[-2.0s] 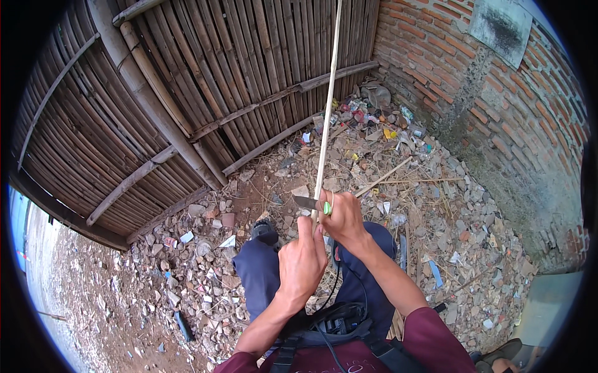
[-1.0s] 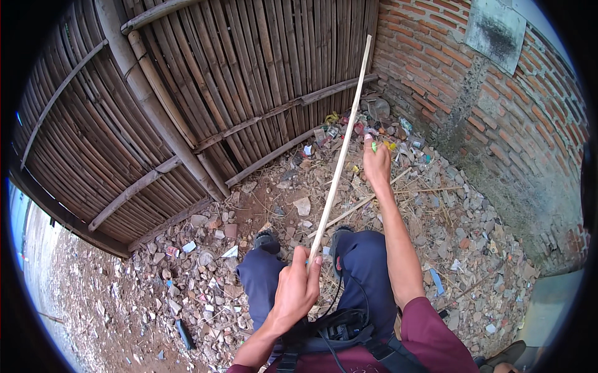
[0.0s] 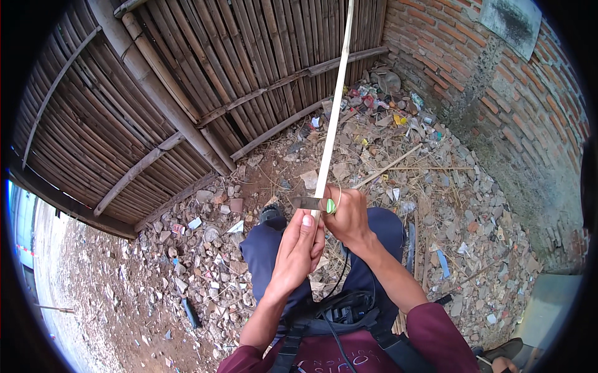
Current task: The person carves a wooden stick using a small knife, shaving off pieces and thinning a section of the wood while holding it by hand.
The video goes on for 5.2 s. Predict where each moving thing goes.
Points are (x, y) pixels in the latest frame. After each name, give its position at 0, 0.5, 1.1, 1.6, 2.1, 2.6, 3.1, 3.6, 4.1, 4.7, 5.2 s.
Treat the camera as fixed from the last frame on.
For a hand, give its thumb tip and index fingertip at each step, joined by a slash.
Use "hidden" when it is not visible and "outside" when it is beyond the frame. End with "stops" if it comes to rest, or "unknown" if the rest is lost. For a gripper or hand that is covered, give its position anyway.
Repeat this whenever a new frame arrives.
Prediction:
long pale wooden stick: (335, 110) (329, 107) (334, 106) (337, 113) (332, 105) (319, 100) (351, 126) (337, 98) (342, 102) (293, 104) (327, 82)
small green-handled knife: (322, 204) (322, 200) (337, 149) (384, 116) (321, 206) (316, 189) (366, 118) (353, 133) (347, 140) hidden hidden
left hand: (308, 213)/(324, 224) (316, 214)/(323, 227) (320, 230)/(320, 245) (309, 245)/(311, 258) (312, 227)/(311, 234) (312, 224)/(307, 228) (318, 248)/(313, 251) (313, 218)/(312, 225) (318, 193)/(316, 192) (283, 185)/(298, 189) (310, 158)/(320, 174)
right hand: (319, 190)/(321, 196) (318, 187)/(320, 195) (337, 144)/(335, 160) (370, 113)/(368, 138) (319, 192)/(322, 201) (316, 183)/(322, 193) (355, 115)/(354, 134) (330, 137)/(318, 143) (329, 145)/(321, 146) (413, 246)/(420, 250) (404, 163)/(399, 174)

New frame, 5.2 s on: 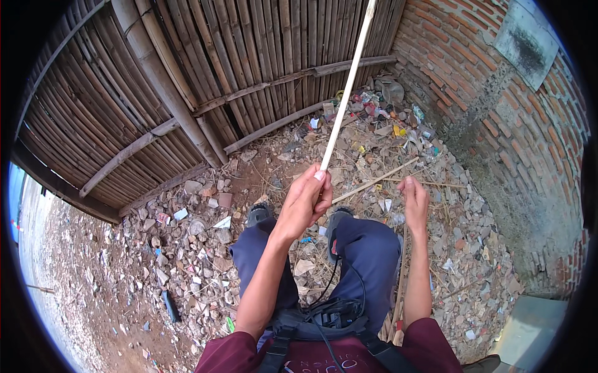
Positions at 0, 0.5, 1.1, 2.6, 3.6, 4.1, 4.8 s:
long pale wooden stick: (349, 89) (332, 99) (329, 94) (317, 92) (326, 90) (328, 78) (334, 85)
small green-handled knife: hidden (330, 169) (327, 172) (315, 172) (322, 162) (324, 155) (339, 120)
left hand: (319, 168)/(327, 185) (316, 182)/(316, 190) (313, 187)/(316, 189) (308, 182)/(312, 187) (315, 177)/(315, 189) (316, 174)/(317, 185) (324, 187)/(323, 197)
right hand: (408, 179)/(401, 190) (330, 174)/(338, 175) (330, 180)/(333, 173) (320, 167)/(322, 169) (327, 148)/(332, 151) (331, 140)/(335, 148) (354, 121)/(352, 113)

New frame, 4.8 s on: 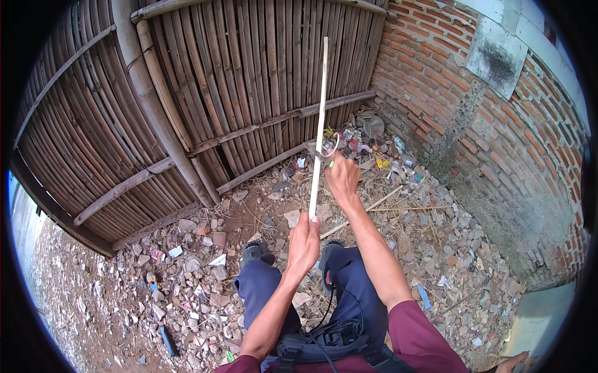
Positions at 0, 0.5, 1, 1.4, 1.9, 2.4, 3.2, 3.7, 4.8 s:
long pale wooden stick: (320, 129) (361, 146) (369, 162) (358, 164) (350, 173) (347, 224) (347, 225) (302, 192) (312, 145)
small green-handled knife: (326, 159) (373, 135) (388, 137) (379, 132) (374, 128) (416, 127) (424, 144) (419, 175) (311, 219)
left hand: (317, 219)/(316, 228) (328, 232)/(324, 243) (329, 246)/(325, 254) (318, 258)/(311, 264) (305, 273)/(297, 280) (262, 328)/(262, 326) (249, 319)/(242, 323) (241, 299)/(239, 309) (300, 233)/(304, 235)
right hand: (339, 159)/(337, 152) (374, 139)/(374, 138) (391, 138)/(392, 144) (385, 128)/(387, 137) (383, 123)/(385, 134) (422, 130)/(423, 136) (414, 148)/(416, 154) (413, 180)/(420, 182) (316, 217)/(317, 215)

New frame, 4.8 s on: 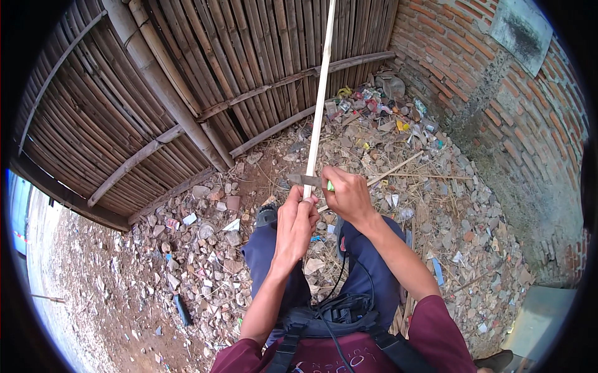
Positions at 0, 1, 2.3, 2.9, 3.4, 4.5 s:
long pale wooden stick: (320, 101) (347, 87) (350, 83) (341, 84) (367, 109) (342, 118)
small green-handled knife: (320, 183) (342, 162) (338, 173) (334, 167) (377, 99) (365, 123)
left hand: (308, 199)/(313, 200) (326, 210)/(323, 211) (326, 214)/(324, 213) (322, 218)/(318, 217) (327, 247)/(322, 246) (285, 226)/(265, 211)
right hand: (326, 180)/(327, 179) (348, 157)/(348, 157) (340, 167)/(343, 167) (340, 160)/(339, 159) (379, 101)/(378, 99) (337, 131)/(326, 130)

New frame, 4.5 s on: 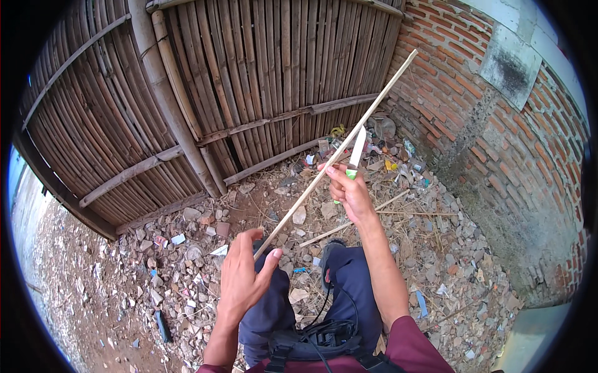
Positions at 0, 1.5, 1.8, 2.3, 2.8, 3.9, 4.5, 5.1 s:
long pale wooden stick: (335, 158) (325, 143) (320, 138) (318, 134) (336, 164) (354, 192) (335, 187) (351, 164)
small green-handled knife: (354, 163) (317, 173) (314, 166) (314, 158) (353, 130) (412, 130) (401, 163) (384, 207)
left hand: (278, 250)/(260, 235) (307, 191)/(307, 202) (305, 186)/(305, 196) (304, 185)/(302, 194) (311, 213)/(308, 220) (291, 274)/(287, 282) (287, 248)/(288, 261) (317, 217)/(314, 239)
right hand: (329, 170)/(319, 168) (329, 171)/(328, 172) (325, 161)/(326, 166) (325, 155)/(323, 160) (360, 138)/(358, 143) (412, 138)/(414, 137) (403, 222)/(403, 223) (379, 202)/(374, 208)

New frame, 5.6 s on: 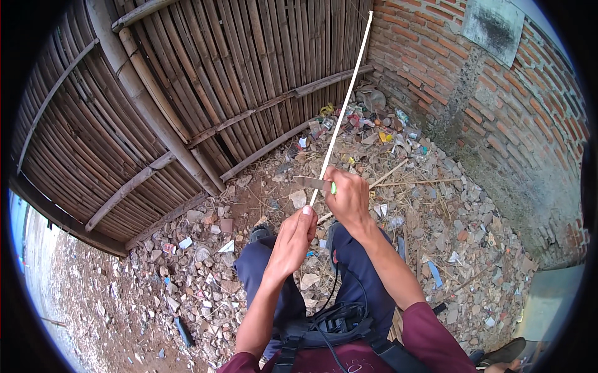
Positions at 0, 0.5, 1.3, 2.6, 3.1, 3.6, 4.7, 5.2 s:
long pale wooden stick: (334, 140) (328, 134) (342, 163) (352, 142) (332, 135) (322, 128) (338, 189) (333, 163)
small green-handled knife: (324, 185) (322, 178) (371, 113) (333, 203) (324, 190) (322, 162) (395, 108) (361, 178)
left hand: (307, 206)/(310, 229) (311, 206)/(311, 216) (307, 245)/(303, 254) (317, 225)/(311, 239) (312, 218)/(306, 226) (309, 214)/(302, 223) (294, 279)/(287, 287) (297, 252)/(290, 261)
right hand: (331, 183)/(329, 178) (329, 172)/(330, 170) (377, 122)/(373, 119) (339, 196)/(338, 195) (329, 181)/(333, 182) (333, 155)/(333, 156) (394, 111)/(395, 110) (356, 175)/(353, 179)

